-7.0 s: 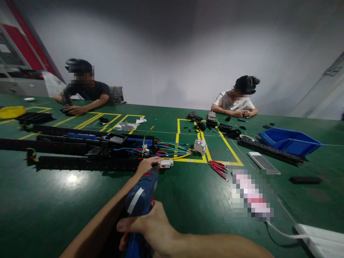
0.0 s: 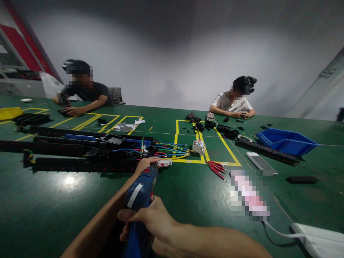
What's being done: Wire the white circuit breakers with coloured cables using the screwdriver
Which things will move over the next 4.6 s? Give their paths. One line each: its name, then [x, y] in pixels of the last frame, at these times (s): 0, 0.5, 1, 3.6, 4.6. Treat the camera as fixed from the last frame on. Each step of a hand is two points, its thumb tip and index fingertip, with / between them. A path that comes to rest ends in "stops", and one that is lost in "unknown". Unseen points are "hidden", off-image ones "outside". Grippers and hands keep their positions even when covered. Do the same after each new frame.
blue cordless screwdriver: [139, 204] [143, 198] [175, 175] [224, 138] [226, 137]
right hand: [119, 217]/[126, 210] [125, 219]/[133, 207] [166, 164]/[168, 159] [214, 141]/[228, 135] [225, 149]/[231, 149]

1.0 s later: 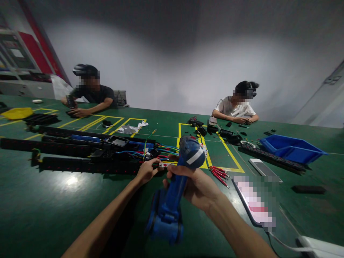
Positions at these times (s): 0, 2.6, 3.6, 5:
blue cordless screwdriver: [180, 179] [227, 144] [229, 142] [229, 142]
left hand: [161, 167]/[161, 163] [161, 167]/[159, 162] [162, 165]/[161, 158] [175, 165]/[175, 159]
right hand: [171, 168]/[172, 163] [216, 146]/[231, 140] [228, 154]/[234, 154] unknown

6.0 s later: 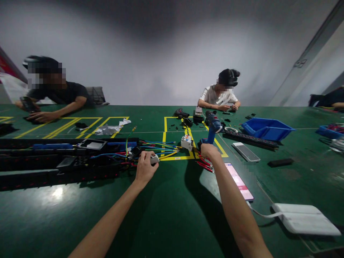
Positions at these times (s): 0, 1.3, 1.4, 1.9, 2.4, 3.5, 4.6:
short red cable with ring lug: hidden [162, 158] [162, 158] [163, 160] [170, 161] stops
left hand: [156, 162]/[155, 155] [158, 161]/[156, 155] [159, 161]/[156, 155] [159, 162]/[158, 157] [160, 162]/[159, 158] [160, 161]/[158, 153] [157, 165]/[160, 160]
right hand: [200, 153]/[203, 151] [165, 157]/[160, 156] [165, 156]/[160, 156] [168, 158]/[165, 154] [178, 159]/[176, 158] [174, 161]/[172, 162] [179, 160]/[178, 159]

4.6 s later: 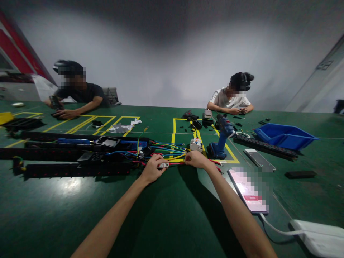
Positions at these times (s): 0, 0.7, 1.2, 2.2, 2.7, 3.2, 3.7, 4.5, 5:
blue cordless screwdriver: [223, 134] [223, 134] [224, 135] [228, 133] [207, 146] [169, 197] [170, 217] [163, 210] [161, 208]
right hand: [188, 162]/[187, 162] [215, 131]/[210, 126] [221, 139]/[224, 134] [219, 129]/[224, 128] [200, 151]/[203, 138] [153, 227]/[160, 196] outside/[151, 224] [144, 236]/[151, 213] [148, 235]/[153, 207]

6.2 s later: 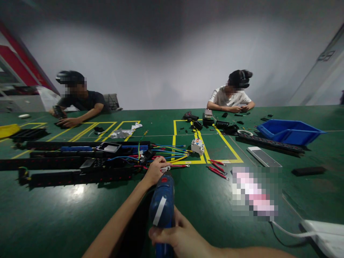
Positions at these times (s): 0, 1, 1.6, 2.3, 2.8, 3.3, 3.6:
right hand: [150, 236]/[155, 209] [142, 228]/[153, 223] [142, 226]/[153, 221] [143, 226]/[153, 220] [145, 222]/[153, 220] [146, 220]/[154, 219] [146, 219]/[155, 218]

